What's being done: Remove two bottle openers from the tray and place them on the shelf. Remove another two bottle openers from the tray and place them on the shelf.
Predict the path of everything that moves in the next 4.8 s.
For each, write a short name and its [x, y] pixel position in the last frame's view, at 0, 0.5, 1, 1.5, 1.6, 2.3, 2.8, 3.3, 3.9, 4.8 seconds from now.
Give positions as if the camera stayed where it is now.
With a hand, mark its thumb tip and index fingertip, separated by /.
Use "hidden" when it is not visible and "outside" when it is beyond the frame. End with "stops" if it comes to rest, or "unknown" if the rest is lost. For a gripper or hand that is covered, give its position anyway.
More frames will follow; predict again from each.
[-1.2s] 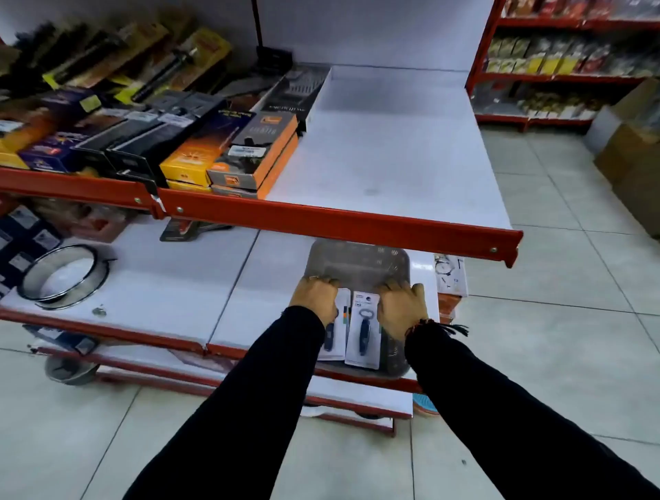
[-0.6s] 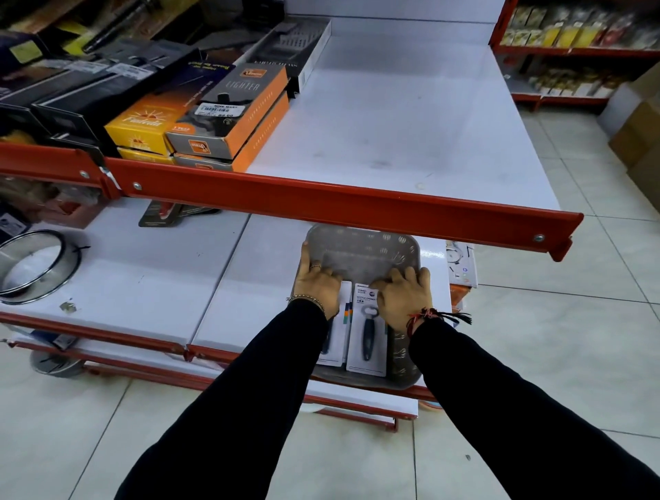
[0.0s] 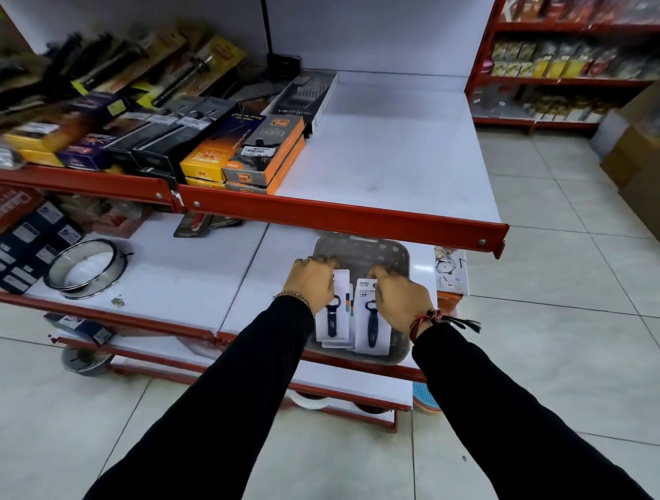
carded black flat-handled bottle opener: [332, 309] [330, 308] [321, 160] [315, 159] [314, 169] [313, 177] stops
carded black round-handled bottle opener: [372, 319] [407, 319] [404, 164] [361, 159] [362, 169] [358, 181] stops
carded white bottle opener: hidden [365, 321] [365, 321] [365, 321] [365, 321] [365, 321] [365, 321] [365, 321] [367, 325] [412, 324]
left hand: [325, 276]/[333, 266] [315, 251]/[326, 234] [308, 83]/[323, 73] [316, 115]/[324, 111] [314, 126]/[324, 123] [325, 137]/[329, 127] [335, 238]/[325, 241] [337, 290]/[337, 280] [336, 293]/[339, 277] [333, 267]/[344, 253]
right hand: [380, 288]/[371, 273] [425, 269]/[413, 247] [428, 100]/[414, 86] [372, 119]/[367, 113] [370, 129]/[366, 125] [367, 132]/[364, 138] [366, 236]/[367, 246] [371, 296]/[371, 286] [372, 288]/[371, 282] [428, 286]/[408, 265]

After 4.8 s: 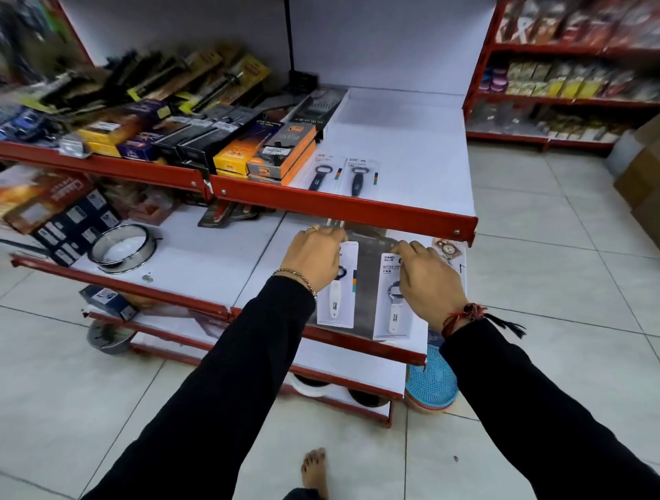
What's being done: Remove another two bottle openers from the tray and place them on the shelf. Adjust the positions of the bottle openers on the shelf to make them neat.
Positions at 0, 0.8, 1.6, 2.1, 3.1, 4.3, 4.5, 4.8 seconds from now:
carded white bottle opener: [337, 287] [402, 140] [397, 188] [396, 188] hidden [391, 184] stops
carded white bottle opener: [395, 299] [460, 152] [441, 194] [432, 197] hidden [431, 189] stops
left hand: [330, 247]/[341, 237] [398, 87]/[409, 82] [400, 163]/[405, 161] [321, 164]/[334, 145] [316, 187]/[323, 160] [396, 201]/[394, 171] stops
right hand: [408, 265]/[393, 249] [484, 103]/[471, 89] [447, 162]/[438, 151] [367, 174]/[372, 152] [348, 190]/[358, 162] [428, 198]/[428, 174] [425, 198]/[427, 174] [423, 199]/[425, 175]

